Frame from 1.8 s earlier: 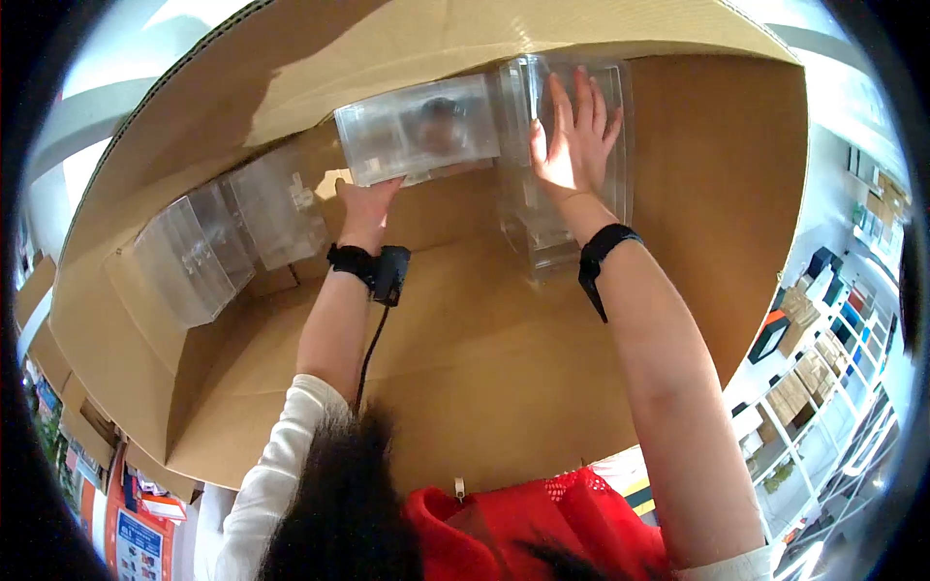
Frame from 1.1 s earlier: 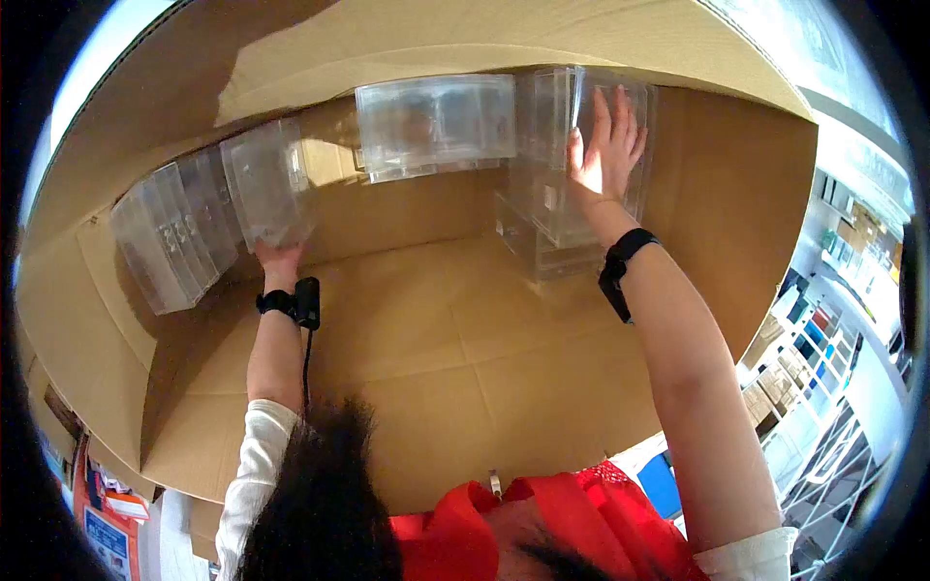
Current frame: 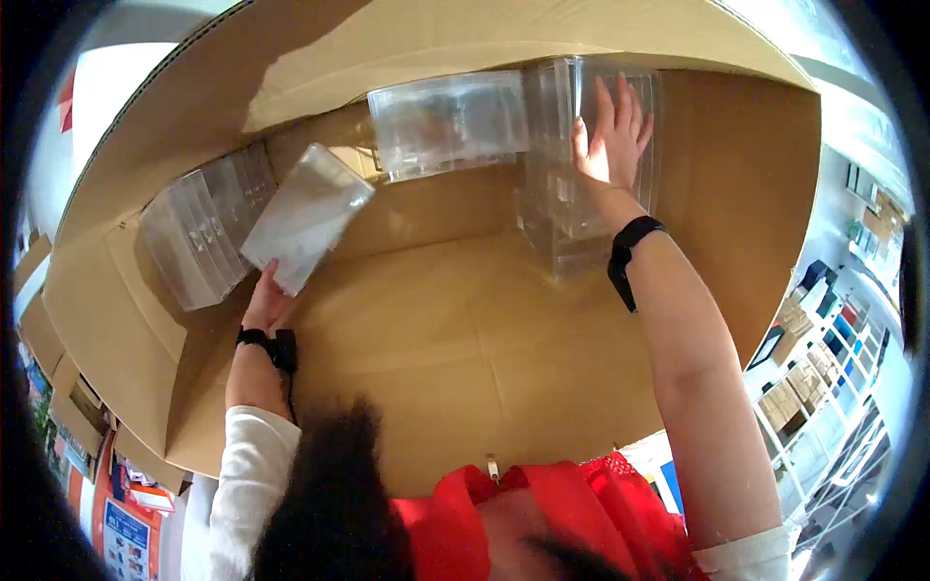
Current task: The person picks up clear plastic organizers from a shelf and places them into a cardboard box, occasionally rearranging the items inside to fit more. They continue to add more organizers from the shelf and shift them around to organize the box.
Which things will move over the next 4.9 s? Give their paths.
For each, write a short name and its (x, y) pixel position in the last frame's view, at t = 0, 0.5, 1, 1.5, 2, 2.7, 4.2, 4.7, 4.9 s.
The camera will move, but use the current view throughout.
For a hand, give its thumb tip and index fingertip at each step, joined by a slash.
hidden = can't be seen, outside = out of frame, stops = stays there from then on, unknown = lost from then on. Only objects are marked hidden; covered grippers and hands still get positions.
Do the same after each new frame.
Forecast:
clear plastic organizer: (305, 218) (410, 232) (466, 216) (465, 215) (465, 215) (465, 215) hidden hidden hidden
clear plastic organizer: (186, 243) (186, 243) (186, 243) (186, 243) (186, 243) (188, 263) (478, 232) stops
left hand: (271, 257)/(287, 255) (355, 244)/(354, 240) (424, 218)/(416, 212) (420, 210)/(397, 207) (240, 263)/(249, 251) (177, 316)/(194, 303) (435, 199)/(413, 177) (472, 181)/(456, 183) (476, 188)/(458, 181)

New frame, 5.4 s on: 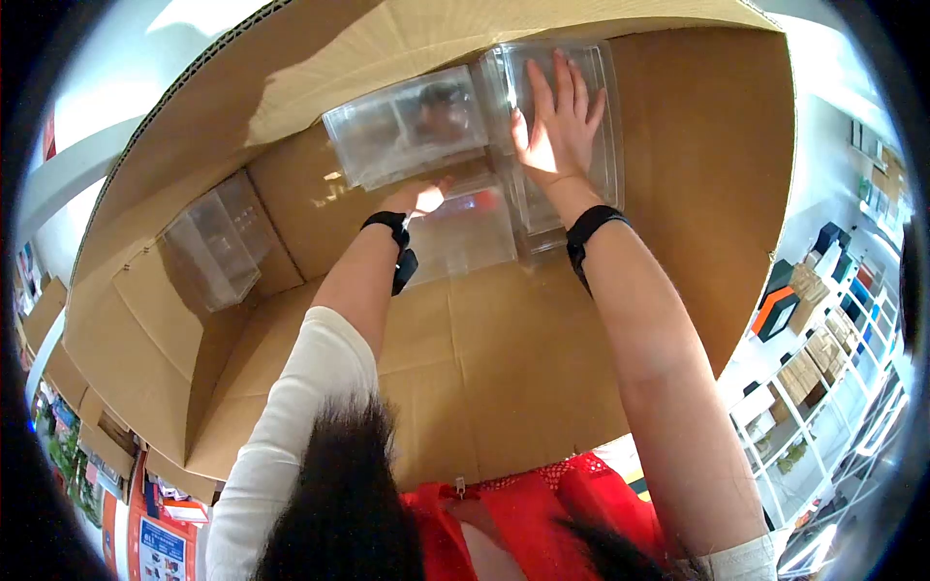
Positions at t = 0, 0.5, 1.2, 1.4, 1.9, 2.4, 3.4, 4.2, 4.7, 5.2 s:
clear plastic organizer: (211, 250) (211, 250) (213, 251) (213, 253) (205, 279) (309, 191) (402, 122) stops
clear plastic organizer: (248, 221) (248, 221) (248, 221) (248, 221) (248, 221) (248, 221) (248, 221) (232, 228) (227, 236) (264, 277)
left hand: (450, 189)/(435, 183) (447, 179)/(437, 174) (221, 300)/(248, 290) (221, 291)/(239, 275) (203, 326)/(217, 312) (251, 261)/(271, 249) (288, 177)/(307, 165) (235, 258)/(248, 250) (229, 270)/(243, 264) (226, 310)/(243, 298)

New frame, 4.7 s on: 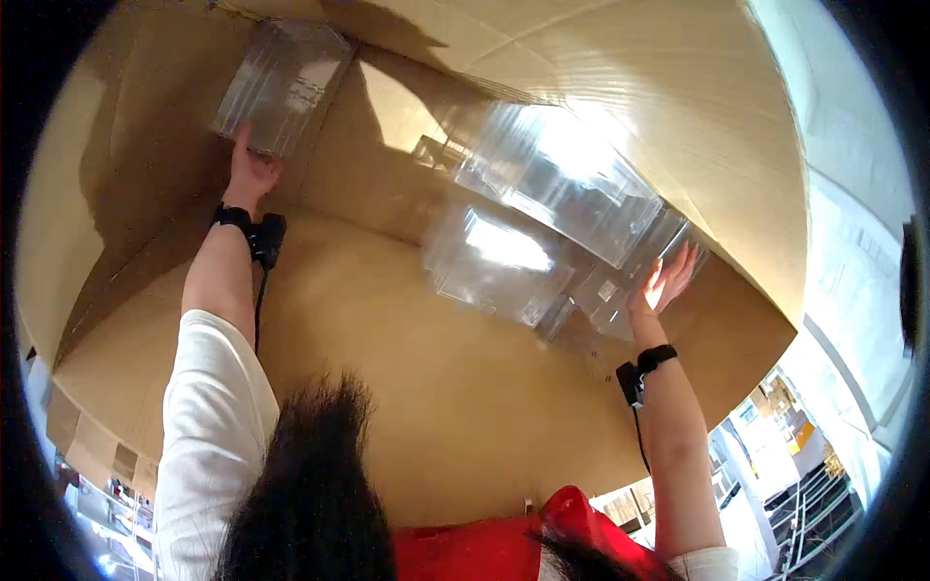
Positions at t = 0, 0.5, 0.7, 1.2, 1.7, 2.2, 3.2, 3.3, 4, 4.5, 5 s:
clear plastic organizer: (283, 87) (362, 204) (490, 306) (548, 318) (556, 321) (546, 319) (533, 310) stops
left hand: (250, 124)/(263, 131) (271, 182)/(284, 181) (395, 279)/(393, 239) (489, 314)/(476, 275) (568, 284)/(541, 255) (568, 290)/(550, 258) (586, 344)/(604, 279) (621, 385)/(645, 312) outside outside unknown
right hand: (660, 258)/(687, 242) (659, 257)/(689, 244) (656, 256)/(686, 243) (657, 255)/(687, 243) (655, 258)/(687, 244) (654, 258)/(687, 244) (654, 351)/(666, 309) (708, 387)/(721, 343) unknown

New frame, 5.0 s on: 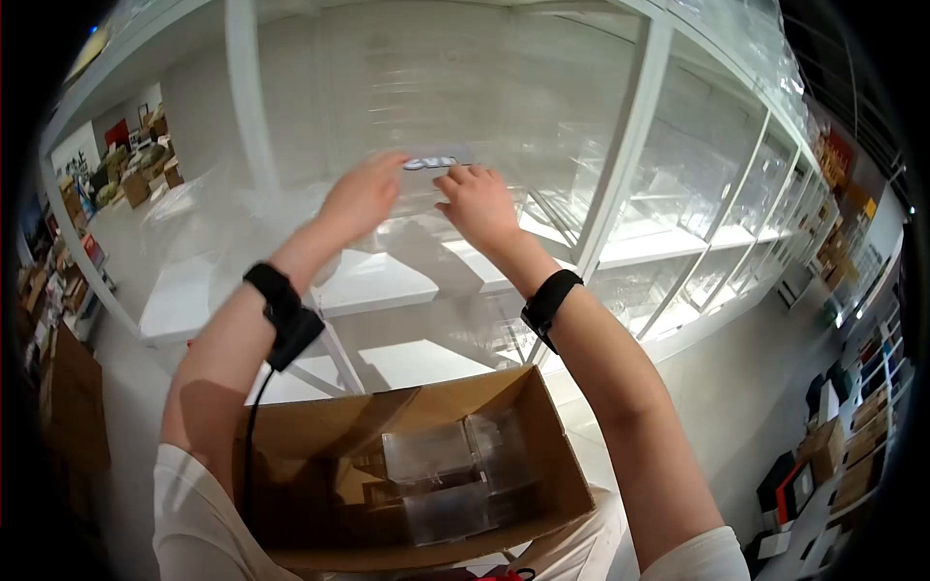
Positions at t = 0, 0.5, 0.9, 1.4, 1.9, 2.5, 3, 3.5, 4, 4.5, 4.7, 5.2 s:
clear plastic organizer: (445, 214) (488, 248) (492, 273) (492, 278) (575, 413) (531, 470) (350, 504) (315, 494) (354, 479) (354, 468) (363, 472) (356, 469)
purple and pink sale sign: (430, 161) (442, 180) (394, 133) (323, 254) (379, 240) hidden hidden hidden hidden hidden hidden hidden
left hand: (396, 186)/(406, 163) (429, 197)/(427, 182) (375, 138)/(384, 148) (278, 280)/(307, 286) (371, 264)/(377, 264) (385, 297)/(391, 286) (270, 493)/(302, 492) (282, 481)/(268, 471) (332, 468)/(320, 464) (329, 455)/(326, 456) (332, 460)/(330, 462) (360, 462)/(348, 457)
right hand: (441, 207)/(443, 188) (477, 238)/(476, 232) (484, 284)/(479, 242) (510, 299)/(496, 234) (623, 418)/(662, 381) (591, 476)/(598, 447) (409, 515)/(366, 512) (553, 465)/(564, 422) (592, 514)/(598, 478) (597, 515)/(608, 480) (601, 515)/(612, 480) (575, 515)/(601, 481)

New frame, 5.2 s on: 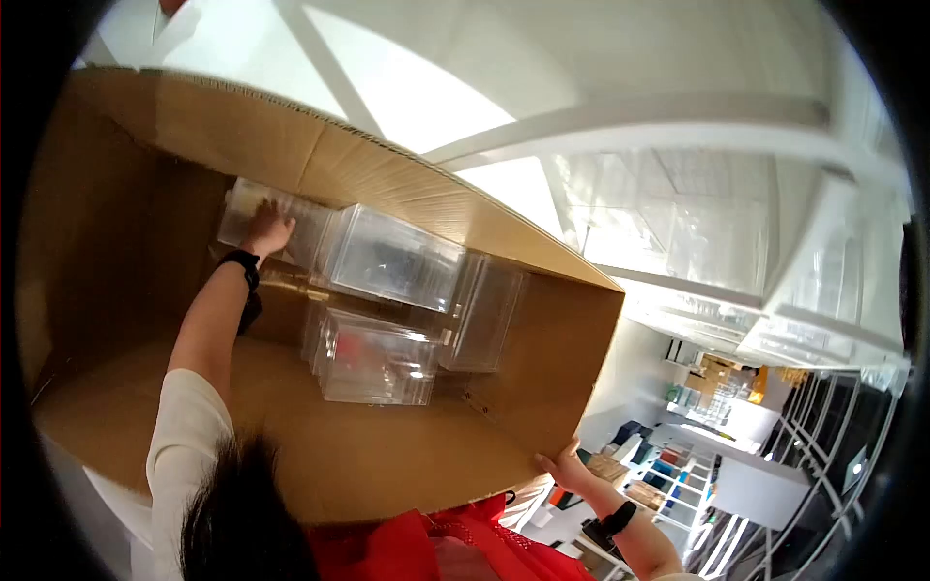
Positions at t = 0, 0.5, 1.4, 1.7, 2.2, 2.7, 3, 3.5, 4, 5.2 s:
clear plastic organizer: (378, 363) (378, 363) (378, 363) (378, 363) (378, 363) (378, 363) (378, 363) (378, 363) (378, 363) (402, 376)
clear plastic organizer: hidden hidden (805, 360) (805, 360) (807, 348) (754, 459) (689, 484) (559, 453) (469, 349) (463, 328)
left hand: (288, 220)/(272, 200) (452, 340)/(447, 312) (803, 247)/(822, 189) (803, 242)/(822, 190) (801, 239)/(817, 189) (792, 255)/(819, 209) (704, 498)/(730, 429) (483, 483)/(514, 429) (411, 374)/(447, 339) (387, 409)/(414, 404)
right hand: (537, 458)/(570, 434) (533, 447)/(566, 426) (576, 418)/(589, 390) (793, 351)/(822, 360) (818, 337)/(836, 347) (783, 484)/(781, 476) (753, 508)/(741, 486) (679, 458)/(677, 405) (654, 412)/(643, 378) (492, 359)/(512, 319)

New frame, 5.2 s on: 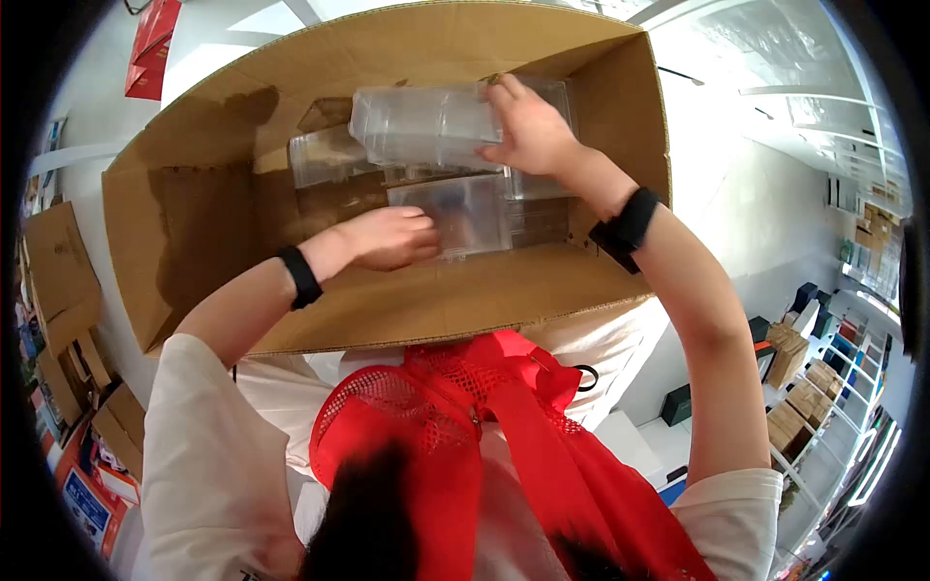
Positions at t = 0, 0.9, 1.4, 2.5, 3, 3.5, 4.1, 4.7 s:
clear plastic organizer: (453, 218) (450, 239) (448, 232) (456, 242) (446, 228) stops
clear plastic organizer: (429, 126) (414, 163) (418, 155) (415, 181) (413, 169) (425, 168) (433, 170) (432, 178)
left hand: (418, 243)/(442, 231) (483, 207)/(471, 174) (470, 205)/(474, 191) (408, 227)/(412, 216) (382, 196)/(380, 193) (418, 178)/(390, 172) (417, 178)/(391, 172) (425, 261)/(433, 226)
right hand: (487, 148)/(486, 99) (473, 184)/(461, 140) (477, 179)/(467, 135) (454, 188)/(442, 150) (464, 185)/(456, 143) (456, 187)/(461, 143) (447, 210)/(467, 174) (490, 145)/(502, 121)

